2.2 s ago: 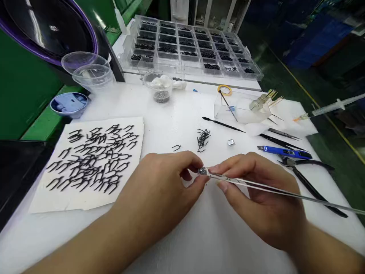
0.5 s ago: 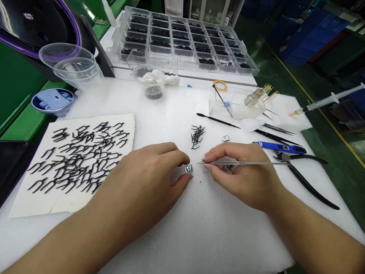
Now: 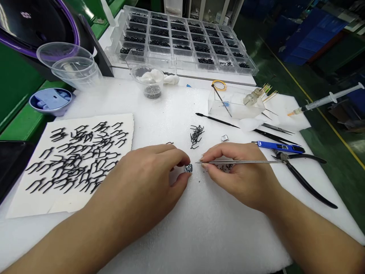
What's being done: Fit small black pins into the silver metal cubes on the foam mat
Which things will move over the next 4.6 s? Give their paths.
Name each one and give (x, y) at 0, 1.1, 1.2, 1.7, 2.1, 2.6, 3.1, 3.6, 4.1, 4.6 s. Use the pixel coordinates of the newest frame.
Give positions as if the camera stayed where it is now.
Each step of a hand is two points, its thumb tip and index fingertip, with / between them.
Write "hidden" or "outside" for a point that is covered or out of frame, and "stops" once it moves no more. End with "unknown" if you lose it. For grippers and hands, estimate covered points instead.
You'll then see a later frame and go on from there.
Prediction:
silver metal cube: (189, 167) (192, 164) (190, 164) (190, 166) (190, 167) (190, 167) (191, 161) (192, 161) (191, 162) (195, 157)
long steel tweezers: (240, 162) (274, 155) (264, 146) (240, 145) (239, 144) (240, 144) (266, 160) (262, 162) (260, 172) (263, 173)
left hand: (185, 171)/(185, 169) (192, 169)/(190, 167) (190, 168)/(188, 165) (190, 170)/(190, 167) (191, 171)/(192, 168) (192, 172)/(191, 169) (191, 164)/(187, 161) (193, 164)/(189, 163) (193, 163)/(188, 163) (196, 162)/(195, 161)
right hand: (208, 166)/(203, 165) (220, 154)/(220, 153) (219, 146)/(219, 144) (209, 147)/(206, 144) (209, 147)/(205, 144) (208, 146)/(205, 145) (209, 165)/(213, 164) (205, 166)/(209, 167) (204, 168)/(207, 167) (207, 168)/(211, 167)

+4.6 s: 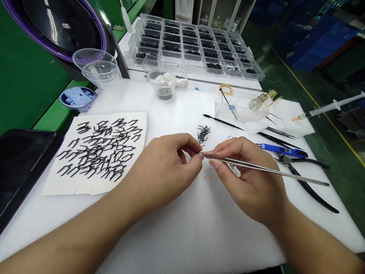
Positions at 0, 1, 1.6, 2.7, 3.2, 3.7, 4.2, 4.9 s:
silver metal cube: (201, 154) (193, 148) (188, 143) (200, 149) (200, 154) (203, 159) (204, 163) (204, 164)
long steel tweezers: (263, 169) (229, 140) (207, 139) (256, 140) (247, 164) (241, 199) (234, 201) (232, 200)
small black forked pin: (201, 145) (201, 145) hidden (222, 143) (222, 152) (218, 168) (214, 167) (213, 167)
left hand: (203, 157)/(201, 157) (197, 145)/(194, 145) (190, 140)/(191, 142) (203, 150)/(205, 143) (209, 161)/(208, 150) (212, 174)/(208, 157) (214, 177)/(211, 163) (216, 178)/(211, 166)
right hand: (213, 164)/(217, 162) (221, 145)/(205, 142) (206, 141)/(199, 146) (223, 148)/(217, 149) (227, 165)/(223, 162) (226, 172)/(221, 176) (223, 170)/(215, 175) (223, 171)/(217, 176)

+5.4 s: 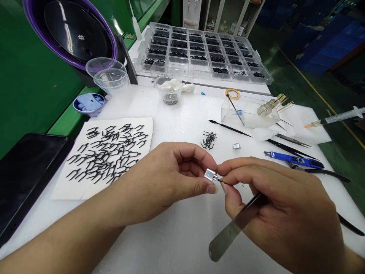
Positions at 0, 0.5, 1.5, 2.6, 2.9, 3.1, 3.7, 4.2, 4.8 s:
silver metal cube: (210, 175) (210, 175) (209, 175) (202, 160) (201, 162) (201, 162) (202, 172) (204, 161) (204, 177)
long steel tweezers: (240, 221) (239, 218) (235, 220) (235, 169) (236, 154) (266, 151) (313, 208) (266, 214) (292, 248)
small black forked pin: (220, 180) (219, 179) (218, 178) (224, 163) (227, 157) (229, 154) stops
left hand: (224, 189)/(218, 175) (223, 192)/(217, 176) (220, 190)/(214, 174) (210, 167)/(204, 161) (211, 170)/(206, 161) (212, 174)/(208, 161) (209, 174)/(206, 165) (203, 155)/(210, 150) (207, 178)/(214, 171)
right hand: (232, 182)/(225, 189) (232, 181)/(225, 188) (230, 181)/(223, 186) (233, 165)/(225, 169) (236, 155)/(225, 155) (244, 140)/(233, 145) (275, 189)/(262, 172) (246, 202)/(246, 184) (263, 220)/(250, 201)

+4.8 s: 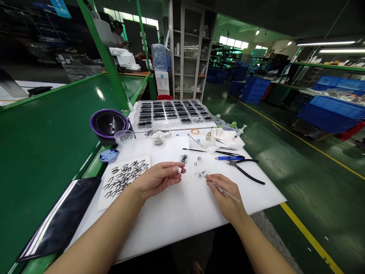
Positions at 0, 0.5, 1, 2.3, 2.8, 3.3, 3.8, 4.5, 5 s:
silver metal cube: (180, 170) (182, 172) (183, 178) (183, 186) (184, 186) (186, 185) stops
long steel tweezers: (222, 190) (211, 193) (211, 194) (209, 192) (209, 193) (216, 188) (215, 188) (213, 191) (213, 191)
left hand: (181, 170)/(184, 167) (183, 175)/(183, 171) (184, 181)/(185, 176) (184, 188)/(187, 187) (183, 189)/(186, 188) (188, 185)/(191, 186) (188, 187)/(192, 187) (188, 186)/(191, 187) (187, 184)/(194, 184)
right hand: (210, 183)/(204, 178) (199, 191)/(194, 188) (198, 190)/(193, 188) (196, 190)/(192, 188) (195, 191)/(191, 190) (196, 190)/(195, 184) (195, 189)/(193, 185) (195, 186)/(192, 185) (194, 186)/(192, 185)

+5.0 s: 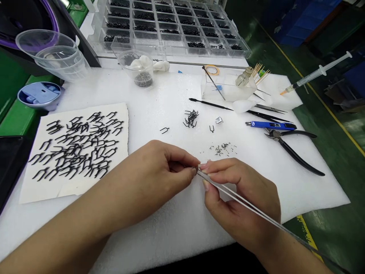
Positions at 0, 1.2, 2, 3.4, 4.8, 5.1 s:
silver metal cube: (197, 169) (184, 149) (187, 159) (193, 165) stops
long steel tweezers: (269, 218) (229, 192) (246, 188) (264, 195) (259, 217) (268, 210)
left hand: (194, 171)/(206, 169) (180, 154)/(184, 144) (188, 165)/(192, 156) (195, 170)/(198, 169) stops
right hand: (211, 181)/(210, 186) (202, 177)/(192, 173) (206, 173)/(203, 169) (208, 179)/(207, 175) (206, 183)/(203, 183) (210, 183)/(208, 178)

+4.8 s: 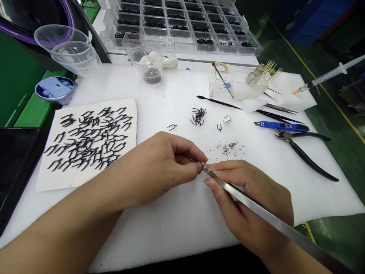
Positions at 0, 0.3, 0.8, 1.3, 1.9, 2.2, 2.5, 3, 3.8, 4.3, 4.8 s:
silver metal cube: (201, 165) (201, 165) (201, 165) (200, 165) (200, 166) (200, 164) (200, 162) (203, 154) (201, 149) (202, 139) (202, 138)
long steel tweezers: (271, 219) (282, 212) (279, 197) (277, 198) (278, 198) (327, 187) (245, 197) stops
small black forked pin: (219, 127) (219, 127) (219, 127) (219, 127) (219, 127) (219, 127) (219, 127) (218, 127) (216, 96) (210, 110) hidden
left hand: (203, 168)/(205, 168) (203, 167)/(206, 168) (200, 169)/(204, 166) (198, 172)/(204, 166) (202, 168)/(204, 166) (202, 167)/(203, 162) (205, 168)/(208, 160) (212, 166)/(212, 151) (213, 155)/(212, 146) (209, 144)/(210, 136) (211, 144)/(213, 134)
right hand: (214, 181)/(211, 181) (218, 181)/(217, 176) (218, 181)/(221, 171) (216, 179)/(219, 171) (219, 182)/(223, 174) (274, 178)/(273, 196) (268, 199)/(258, 195) (222, 124)/(216, 130) (224, 100)/(219, 107) (219, 121)/(214, 104) (227, 129)/(219, 136)

